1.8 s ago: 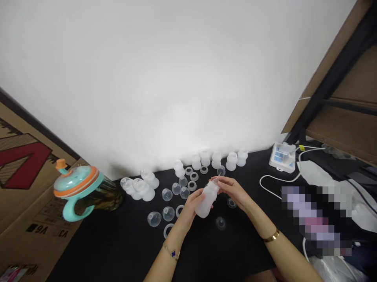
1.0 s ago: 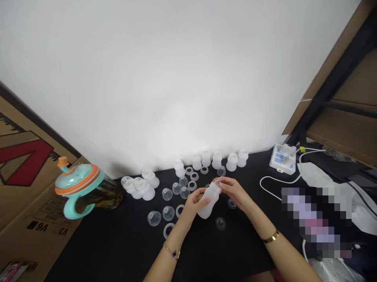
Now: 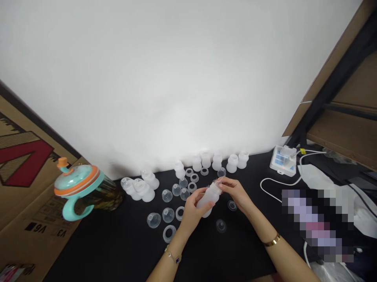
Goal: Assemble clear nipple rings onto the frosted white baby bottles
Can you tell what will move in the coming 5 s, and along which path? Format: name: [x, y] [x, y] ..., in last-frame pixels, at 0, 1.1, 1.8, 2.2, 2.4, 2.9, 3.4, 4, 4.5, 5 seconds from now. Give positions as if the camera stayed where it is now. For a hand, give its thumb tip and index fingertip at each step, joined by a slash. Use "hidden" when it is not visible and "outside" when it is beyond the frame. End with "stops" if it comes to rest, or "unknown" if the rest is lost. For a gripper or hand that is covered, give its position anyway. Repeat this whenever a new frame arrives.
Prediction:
right hand: [218, 185]/[216, 184] [222, 178]/[213, 180] [219, 183]/[212, 183] stops

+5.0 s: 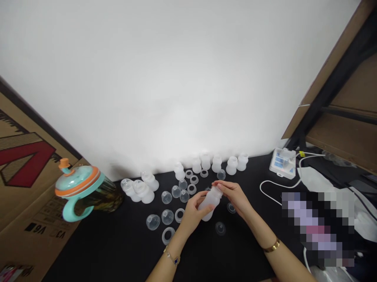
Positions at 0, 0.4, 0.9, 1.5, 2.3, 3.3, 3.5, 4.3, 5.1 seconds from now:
frosted white baby bottle with nipple ring: [211, 202] [211, 202] [210, 201] [211, 201] [206, 200] stops
left hand: [214, 206]/[212, 194] [215, 206]/[212, 194] [215, 206]/[211, 193] [215, 206]/[211, 194] [209, 199]/[205, 192] [209, 199]/[205, 190] [209, 198]/[205, 190] [211, 201]/[206, 191] [207, 198]/[206, 190]
right hand: [217, 185]/[213, 183] [218, 184]/[214, 183] [217, 185]/[214, 183] [217, 184]/[213, 183] [221, 182]/[217, 181] [223, 179]/[221, 171] [227, 177]/[222, 173] [226, 180]/[224, 172] [230, 173]/[230, 169]

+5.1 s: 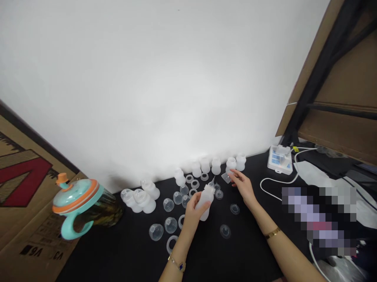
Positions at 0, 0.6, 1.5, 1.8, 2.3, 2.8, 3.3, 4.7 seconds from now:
clear dome bottle cap: [227, 177] [226, 178] [225, 184] [223, 186] [222, 188] [220, 189] stops
left hand: [209, 201]/[207, 193] [211, 203]/[208, 195] [215, 207]/[213, 198] [215, 207]/[213, 198] [215, 207]/[213, 198] [214, 206]/[213, 197] [216, 207]/[214, 199] [213, 204]/[212, 198]
right hand: [229, 173]/[229, 170] [230, 172]/[229, 176] [226, 175]/[227, 181] [224, 176]/[225, 183] [221, 178]/[225, 184] [220, 181]/[224, 185] [219, 182]/[223, 186] [221, 181]/[221, 183]

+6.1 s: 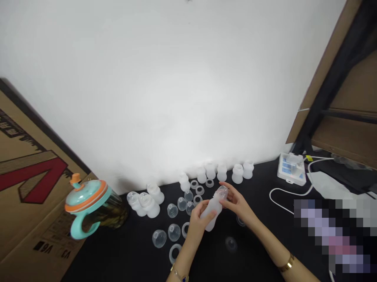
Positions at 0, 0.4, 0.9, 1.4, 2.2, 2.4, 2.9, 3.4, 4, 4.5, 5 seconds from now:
right hand: [220, 199]/[219, 183] [220, 200]/[219, 183] [220, 199]/[219, 184] [223, 194]/[219, 184] [225, 190]/[219, 184] [223, 194]/[221, 178] [221, 195]/[219, 183] stops

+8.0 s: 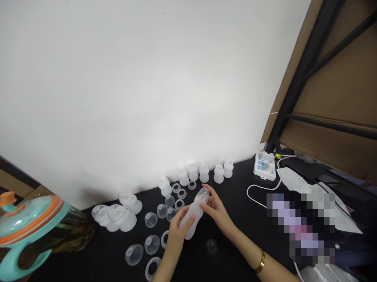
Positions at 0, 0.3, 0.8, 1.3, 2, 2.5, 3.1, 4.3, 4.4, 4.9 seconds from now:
right hand: [202, 202]/[202, 185] [202, 203]/[202, 185] [199, 207]/[202, 185] stops

